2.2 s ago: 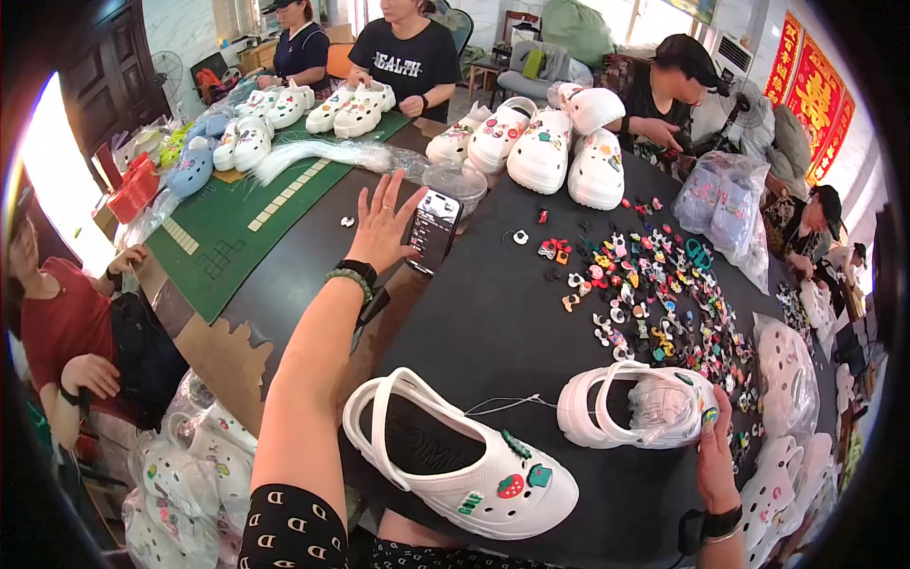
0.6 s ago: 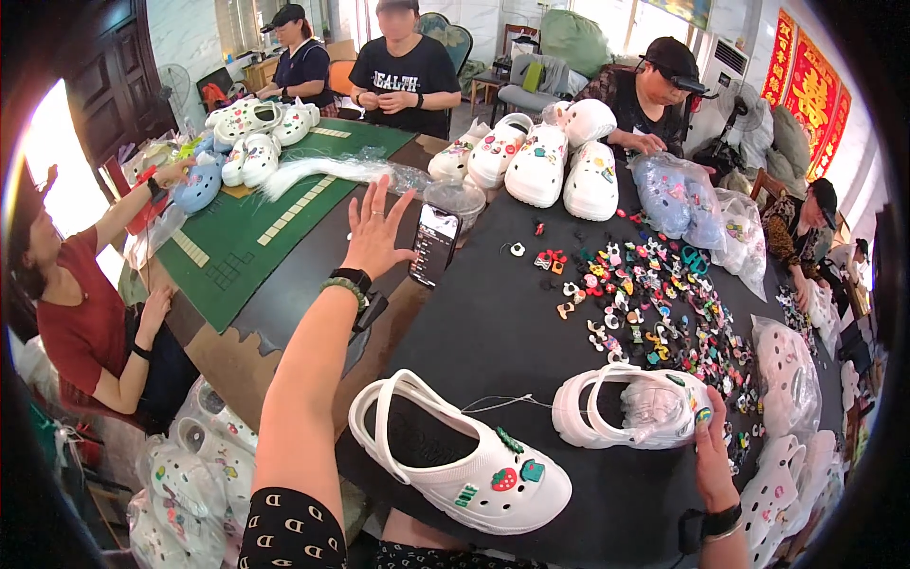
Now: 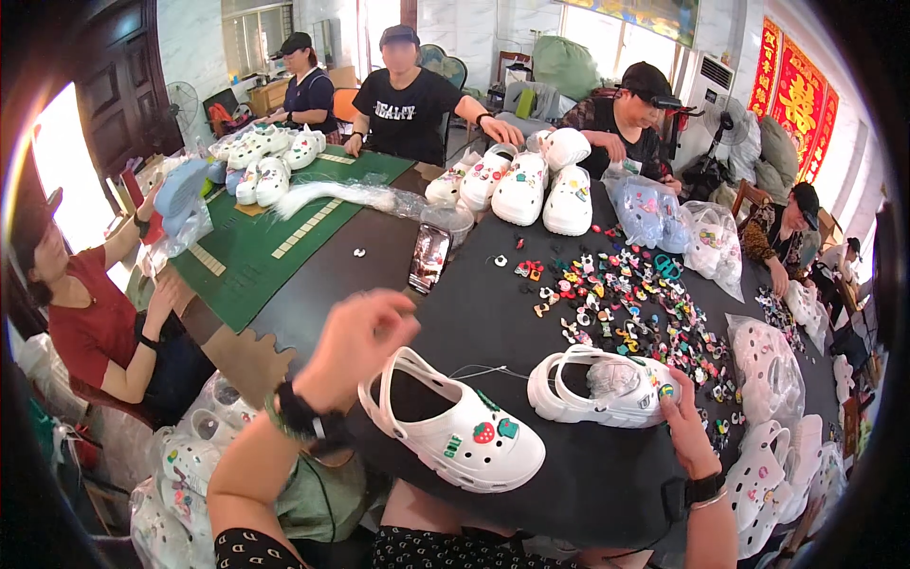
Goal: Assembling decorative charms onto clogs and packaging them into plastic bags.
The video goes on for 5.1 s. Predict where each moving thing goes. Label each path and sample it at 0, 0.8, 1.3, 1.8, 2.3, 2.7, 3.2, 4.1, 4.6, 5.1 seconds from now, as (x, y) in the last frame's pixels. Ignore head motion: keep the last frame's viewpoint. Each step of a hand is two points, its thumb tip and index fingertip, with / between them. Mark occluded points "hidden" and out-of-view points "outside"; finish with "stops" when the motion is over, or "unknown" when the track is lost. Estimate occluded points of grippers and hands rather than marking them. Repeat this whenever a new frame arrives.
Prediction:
white clog with green charms and stuffing: (604, 388) (589, 396) (593, 390) (583, 388) stops
round green charm: (667, 391) (636, 400) (634, 396) (637, 404) stops
left hand: (411, 329)/(407, 306) (528, 408)/(535, 380) (554, 395)/(553, 372) (400, 292)/(407, 256) (410, 291)/(420, 247) (408, 295)/(419, 249) (415, 297)/(422, 273) (388, 296)/(400, 252) (407, 296)/(419, 272) (389, 299)/(405, 276)
right hand: (665, 399)/(670, 372) (625, 406)/(638, 386) (625, 400)/(634, 384) (632, 413)/(643, 395) stops

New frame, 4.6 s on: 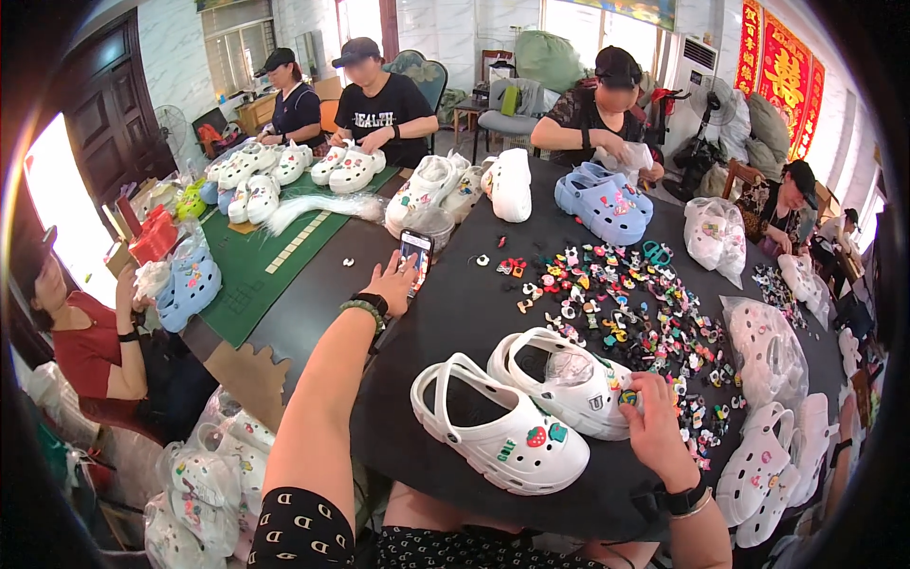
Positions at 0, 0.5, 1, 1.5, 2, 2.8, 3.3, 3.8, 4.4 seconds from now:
white clog with green charms and stuffing: (569, 383) (569, 383) (569, 383) (569, 383) (569, 383) (591, 398) stops
round green charm: (628, 398) (629, 398) (629, 396) (629, 394) (630, 390) (622, 388) (634, 398) (672, 408) hidden
left hand: (400, 302)/(411, 277) (383, 306)/(397, 282) (369, 311)/(384, 294) (379, 317)/(390, 301) (500, 389)/(505, 368) (604, 364)/(560, 363) (589, 365)/(561, 360) (566, 376)/(559, 360) (511, 380)/(531, 375)
right hand: (626, 411)/(633, 390) (627, 410)/(634, 389) (627, 409)/(634, 387) (628, 407)/(634, 386) (627, 402)/(634, 386) (619, 396)/(628, 386) (636, 400)/(640, 392) (664, 418)/(672, 396) (615, 483)/(626, 460)

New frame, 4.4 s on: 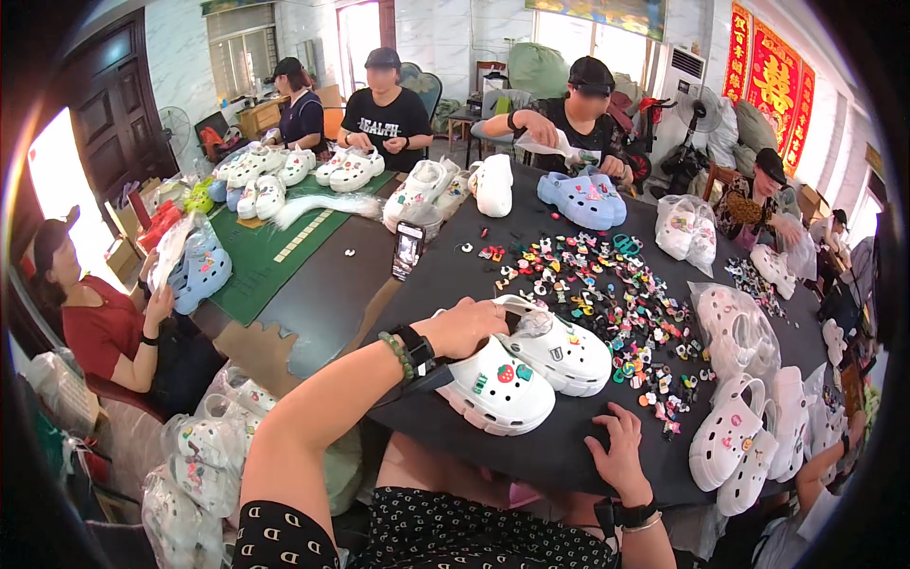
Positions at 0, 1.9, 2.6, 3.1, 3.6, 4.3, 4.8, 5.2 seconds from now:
white clog with strawberry and green charms: (491, 384) (302, 271) stops
white clog with green charms and stuffing: (556, 347) (270, 261) stops
white clog with pink and yellow charms: (727, 431) (727, 431) (716, 434) (619, 418) (459, 382) (470, 384) (509, 394) (507, 401)
white clog with small charms and stuffing: (749, 467) (749, 467) (742, 466) (694, 395) (518, 325) stops
left hand: (488, 343)/(505, 339) (696, 426)/(713, 399) (745, 456)/(750, 438) (681, 372)/(663, 356) (470, 330)/(454, 316) (495, 371)/(485, 368) (538, 376)/(536, 370) (530, 402)/(535, 392)
right hand: (588, 445)/(597, 422) (573, 437)/(585, 417) (577, 433)/(590, 415) (576, 446)/(589, 411) (576, 433)/(587, 415) (653, 388)/(659, 380) (628, 387)/(642, 371) (634, 383)/(644, 377)

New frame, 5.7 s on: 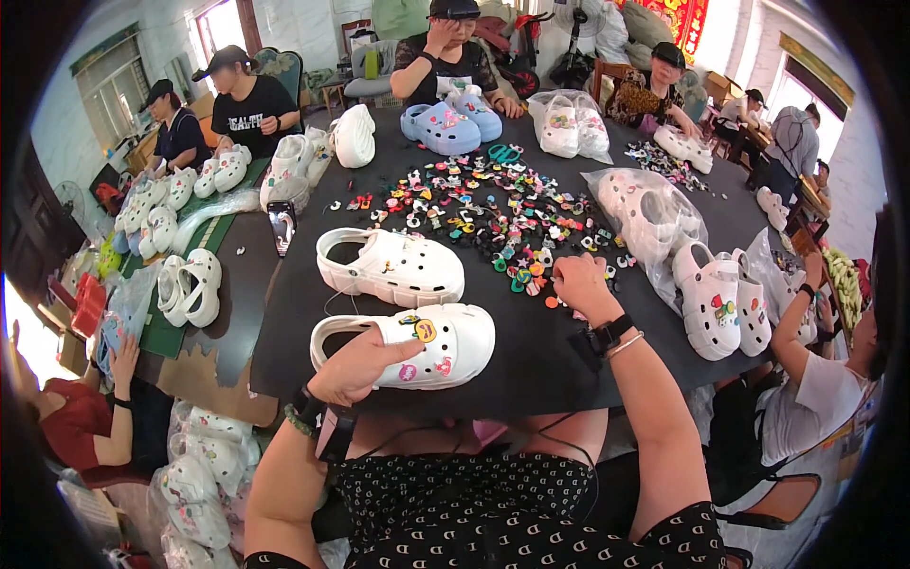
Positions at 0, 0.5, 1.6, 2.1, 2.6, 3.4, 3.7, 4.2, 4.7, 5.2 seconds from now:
left hand: (421, 348)/(430, 332) (417, 338)/(418, 326) (418, 316)/(426, 311) (422, 325)/(428, 320) (426, 339)/(427, 334) (430, 338)/(424, 333) (430, 345)/(429, 332) (430, 331)/(421, 318) (401, 325)/(387, 314) (401, 321)/(382, 312)
right hand: (555, 283)/(559, 278) (562, 269)/(563, 267) (444, 351)/(441, 341) (437, 338)/(436, 328) (433, 347)/(424, 293) (439, 341)/(433, 309) (438, 343)/(433, 312) (452, 336)/(449, 307) (603, 304)/(605, 292) (582, 292)/(589, 275)

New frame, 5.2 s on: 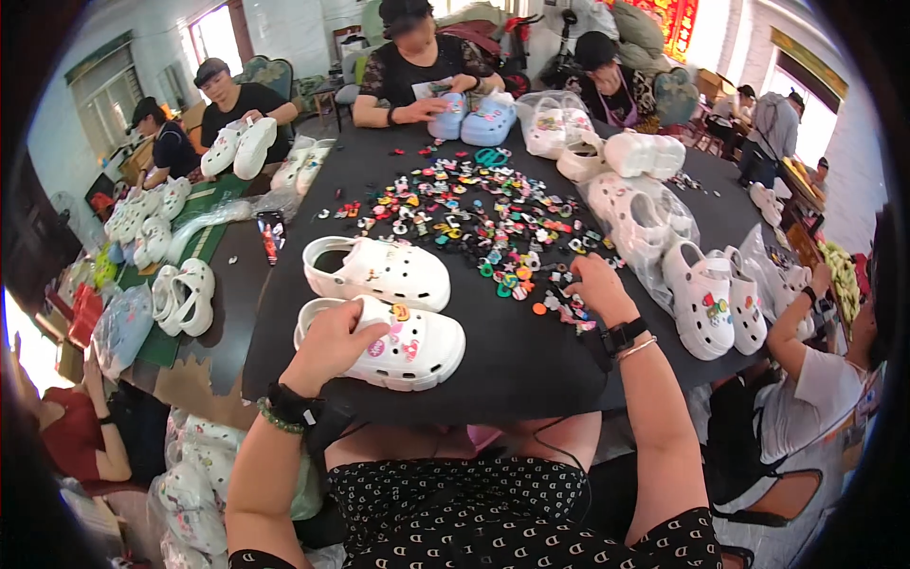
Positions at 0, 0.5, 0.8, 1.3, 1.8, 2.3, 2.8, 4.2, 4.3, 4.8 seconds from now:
white clog with small charms and stuffing: (378, 273) (383, 273) (383, 274) (376, 281) (376, 281) (378, 277) (380, 279) (361, 286) (351, 298) (338, 303)
left hand: (385, 327)/(368, 319) (390, 251)/(361, 260) (399, 255)/(370, 262) (388, 270)/(366, 276) (383, 271)/(363, 275) (388, 272)/(370, 274) (390, 276)/(372, 282) (337, 333)/(329, 321) (334, 350)/(322, 335) (332, 353)/(318, 340)
right hand: (570, 294)/(578, 278) (568, 282)/(574, 272) (508, 281)/(508, 265) (440, 284)/(437, 270) (421, 277)/(417, 272) (413, 277)/(414, 270) (416, 278)/(403, 237) (524, 353)/(525, 334) stops

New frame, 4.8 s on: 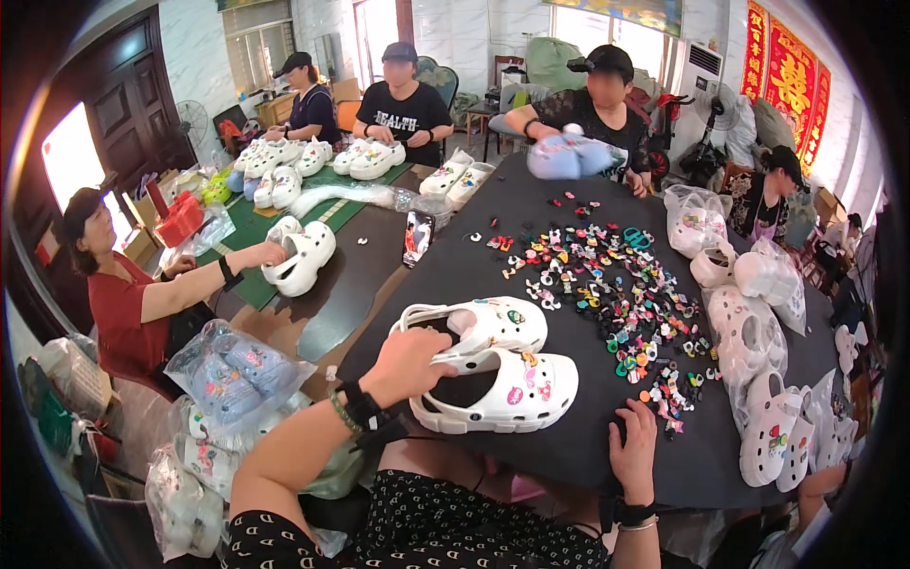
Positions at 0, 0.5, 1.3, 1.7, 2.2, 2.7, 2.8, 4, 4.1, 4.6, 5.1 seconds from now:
white clog with pink and yellow charms: (498, 391) (382, 322) (333, 218) stops
white clog with small charms and stuffing: (479, 327) (346, 276) (286, 242) stops
plastic bag with pair of blue clogs: (239, 377) (239, 377) (223, 368) (252, 377) (320, 338) (555, 398) (570, 404) (518, 397) (532, 397) (550, 396) (555, 400)
left hand: (456, 371)/(446, 353) (333, 320)/(315, 314) (283, 329)/(270, 318) (251, 353)/(236, 358) (260, 294)/(252, 311) (523, 354)/(515, 324) (519, 352)/(511, 317) (397, 366)/(395, 367) (399, 377)/(410, 378) (451, 372)/(461, 348) (500, 398)/(515, 352)
right hand: (615, 430)/(623, 414) (616, 433)/(624, 418) (629, 426)/(631, 414) (623, 430)/(629, 417) (607, 430)/(616, 416) (614, 432)/(620, 416) (616, 433)/(621, 416) (571, 465)/(558, 464) (608, 448)/(597, 441) (632, 424)/(620, 432) (620, 407)/(614, 409)

